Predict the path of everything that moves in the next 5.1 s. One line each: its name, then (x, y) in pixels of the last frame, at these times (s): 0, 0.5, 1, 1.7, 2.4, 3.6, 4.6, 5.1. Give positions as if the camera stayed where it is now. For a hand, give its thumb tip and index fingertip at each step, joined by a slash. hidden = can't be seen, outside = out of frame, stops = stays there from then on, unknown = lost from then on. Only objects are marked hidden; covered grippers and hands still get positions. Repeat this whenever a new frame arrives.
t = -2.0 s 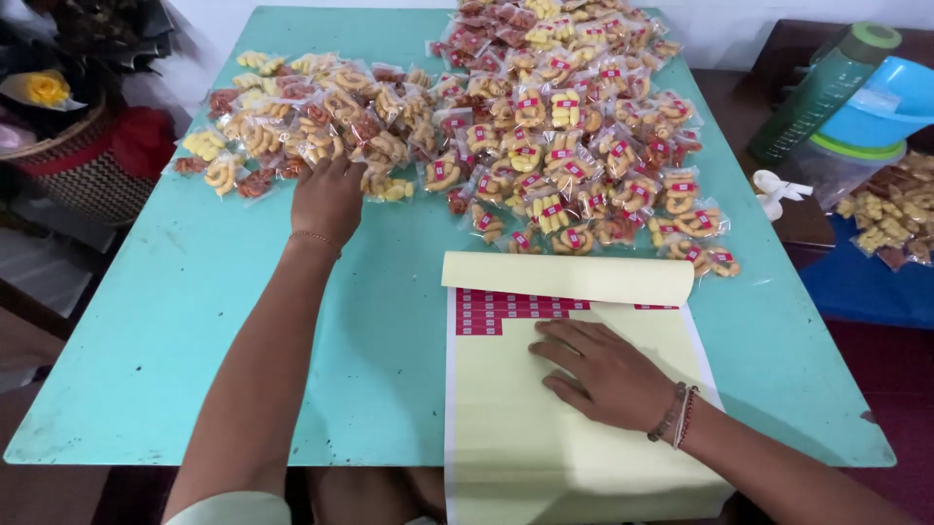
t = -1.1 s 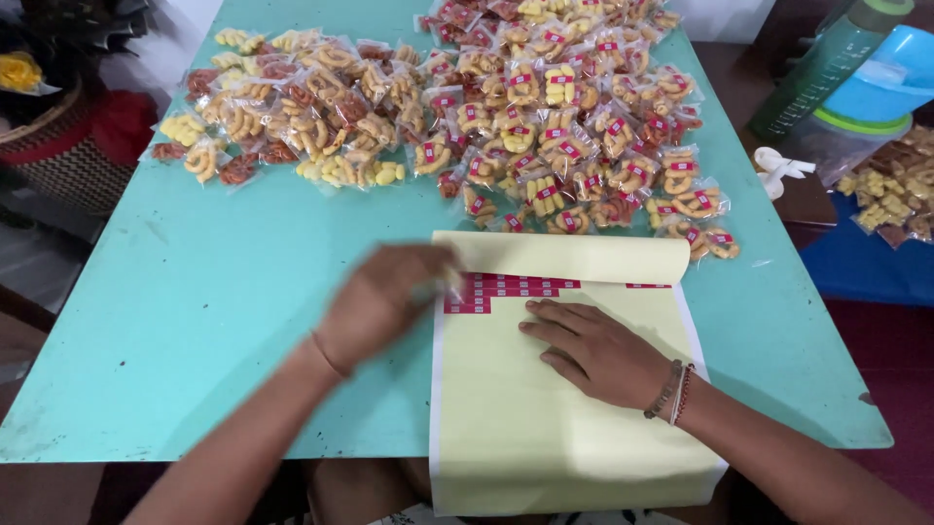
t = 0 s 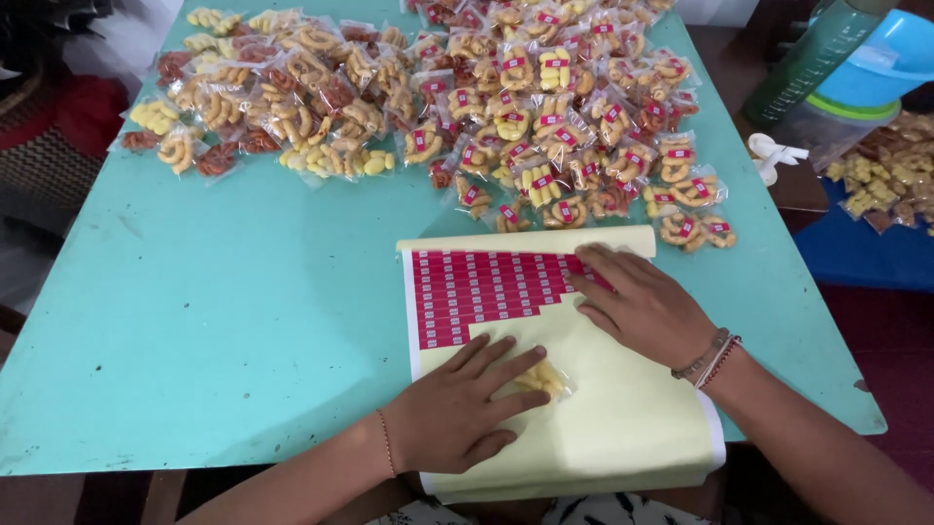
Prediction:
right hand: (581, 308)/(572, 278) (573, 317)/(581, 313) (564, 312)/(557, 301) (557, 293)/(556, 257) (586, 317)/(565, 309) (577, 316)/(570, 303) (572, 308)/(568, 305) (576, 316)/(569, 316)

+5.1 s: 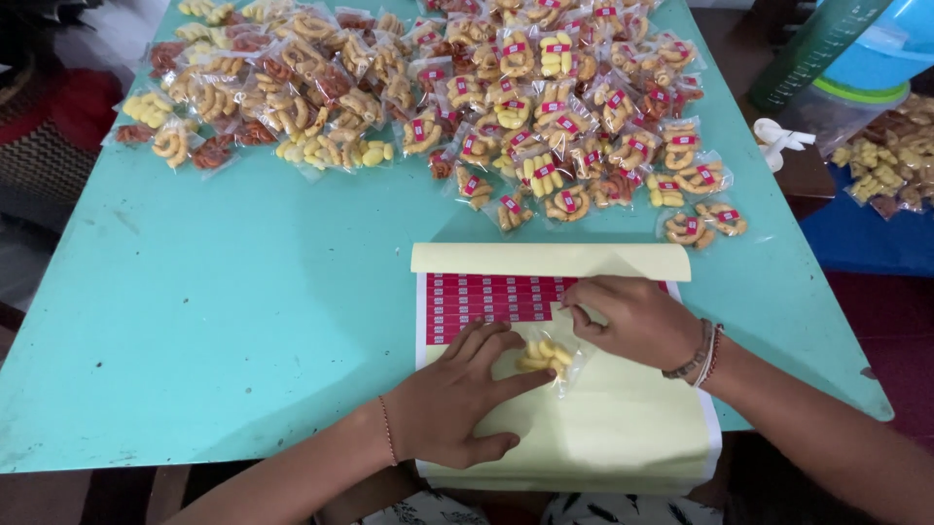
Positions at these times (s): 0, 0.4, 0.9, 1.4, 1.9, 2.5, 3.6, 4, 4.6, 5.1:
small red label sticker: (562, 306) (564, 341) (563, 348) (544, 347) (544, 353) (544, 355) stops
right hand: (579, 306)/(572, 307) (571, 348)/(568, 342) (572, 349)/(564, 342) (556, 358)/(553, 352) (560, 359)/(558, 355) (560, 361)/(556, 351) (562, 362)/(558, 351) stops

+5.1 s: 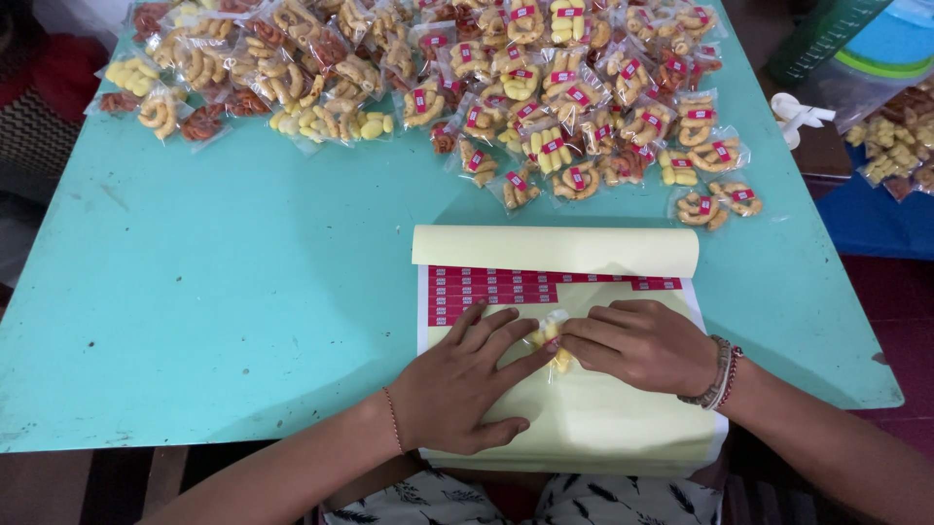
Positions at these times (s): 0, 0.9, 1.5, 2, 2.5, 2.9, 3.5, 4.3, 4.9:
left hand: (528, 423)/(553, 348) (523, 414)/(543, 348) (521, 415)/(534, 339) (525, 413)/(527, 344) (527, 408)/(529, 342) (518, 405)/(525, 343) (512, 400)/(527, 342) (513, 400)/(533, 336) (520, 404)/(547, 342)
right hand: (575, 348)/(565, 339) (568, 341)/(563, 337) (549, 333)/(558, 339) (579, 355)/(553, 326) (572, 345)/(550, 321) (631, 342)/(604, 300) (921, 203)/(927, 208) (705, 176)/(692, 173) (570, 358)/(550, 336)

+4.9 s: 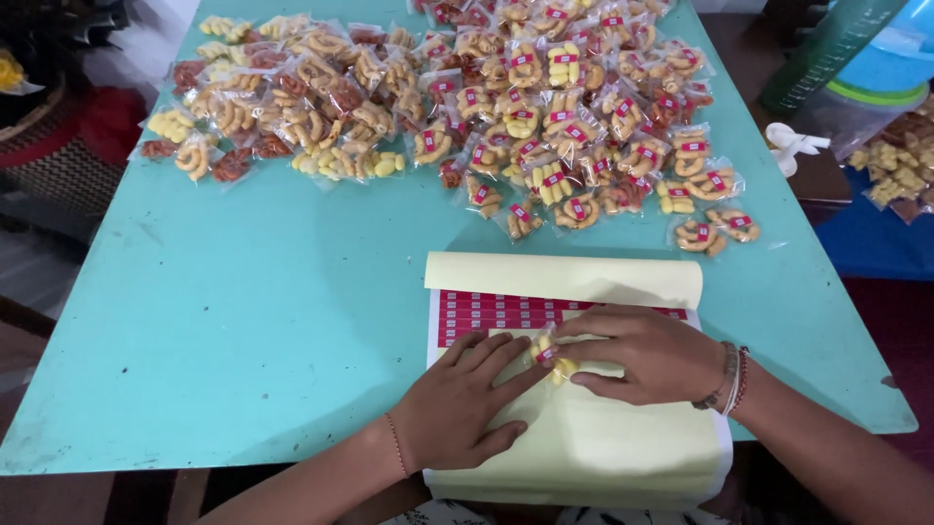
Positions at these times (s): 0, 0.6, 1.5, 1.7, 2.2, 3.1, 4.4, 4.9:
clear packet of yellow snacks: (553, 357) (551, 356) (556, 360) (561, 355) (570, 60) (573, 58) (580, 65) (580, 65)
clear packet of yellow snacks: (381, 163) (381, 163) (381, 163) (381, 163) (381, 163) (380, 160) (564, 358) (526, 367)
small red label sticker: (547, 354) (545, 352) (553, 354) (558, 351) (583, 46) hidden hidden hidden
left hand: (526, 425)/(551, 364) (525, 425)/(548, 362) (521, 426)/(531, 362) (513, 414)/(502, 372) (505, 391)/(502, 359) (391, 179)/(383, 154) (546, 366)/(556, 350) (515, 365)/(518, 336)
right hand: (575, 380)/(555, 359) (580, 373)/(558, 353) (562, 389)/(550, 351) (562, 382)/(550, 346) (574, 78)/(576, 44) (571, 89)/(580, 24) (585, 325)/(565, 325) (579, 317)/(573, 322)

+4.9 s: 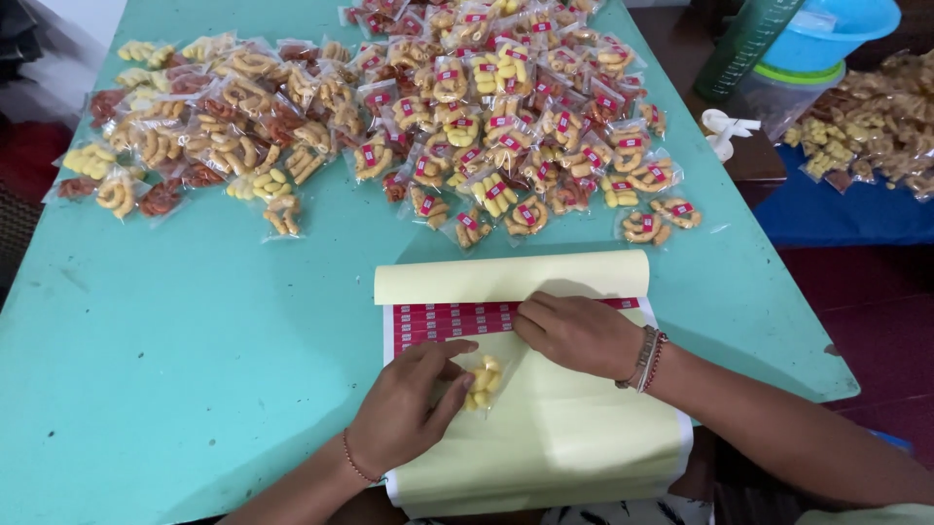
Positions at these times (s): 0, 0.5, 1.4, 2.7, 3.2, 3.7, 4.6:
clear packet of yellow snacks: (480, 382) (478, 383) (492, 365) (501, 364) stops
small red label sticker: hidden (519, 317) (506, 340) (500, 361) stops
left hand: (470, 380)/(472, 349) (483, 409)/(469, 374) (457, 389)/(482, 373) (488, 415)/(495, 384) (483, 413)/(496, 380) (487, 414)/(493, 359) (485, 414)/(494, 364)
right hand: (536, 321)/(531, 326) (543, 315)/(543, 327) (531, 341)/(522, 345) (523, 365)/(512, 357) (520, 362)/(511, 357) stops

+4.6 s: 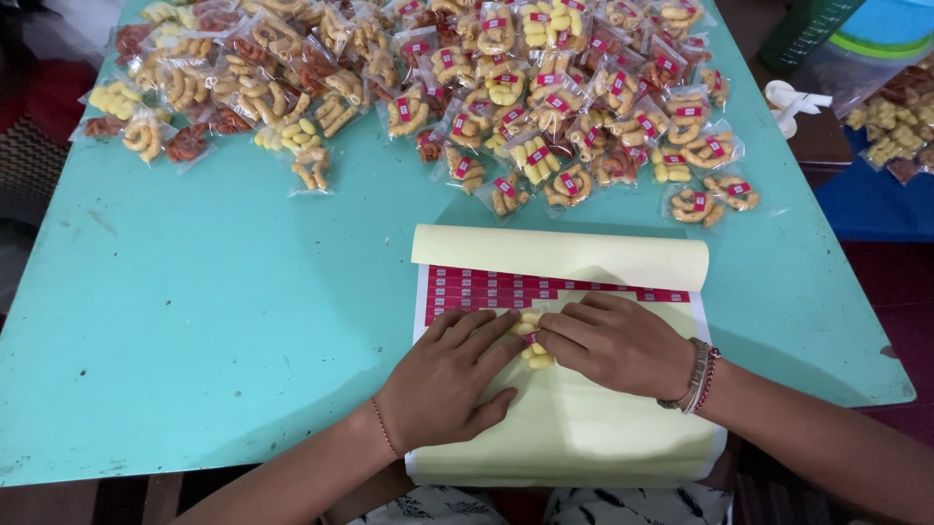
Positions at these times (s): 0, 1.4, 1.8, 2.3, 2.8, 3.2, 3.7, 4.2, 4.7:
right hand: (546, 337)/(545, 333) (547, 342)/(542, 331) (549, 341)/(544, 331) (548, 341)/(543, 329) (548, 342)/(544, 327) (585, 365)/(545, 335) (588, 361)/(543, 342) (589, 370)/(548, 339) (580, 357)/(554, 345)

